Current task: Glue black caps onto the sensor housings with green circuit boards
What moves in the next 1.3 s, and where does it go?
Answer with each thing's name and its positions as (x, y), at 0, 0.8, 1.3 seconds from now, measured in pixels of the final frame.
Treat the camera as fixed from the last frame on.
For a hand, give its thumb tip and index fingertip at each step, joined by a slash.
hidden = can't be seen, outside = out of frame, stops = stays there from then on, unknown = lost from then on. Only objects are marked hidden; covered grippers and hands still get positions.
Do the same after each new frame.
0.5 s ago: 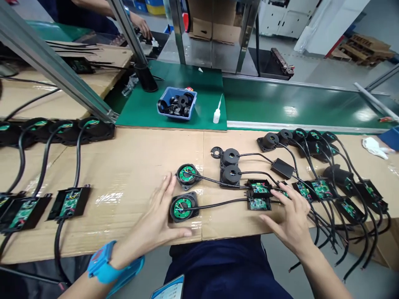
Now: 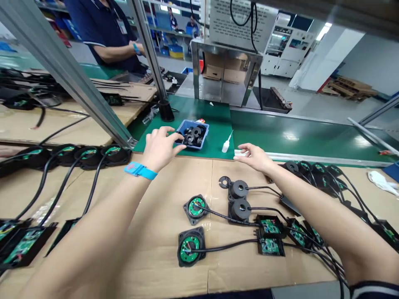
white glue bottle: (226, 145) (255, 151) (291, 201)
black round cap: (224, 182) (224, 182) (188, 174)
black round cap: (180, 139) (193, 161) (203, 178)
left hand: (184, 146)/(183, 140) (219, 190)/(219, 177) (194, 182)/(195, 169)
right hand: (234, 158)/(238, 149) (245, 147)/(248, 152) (292, 200)/(283, 198)

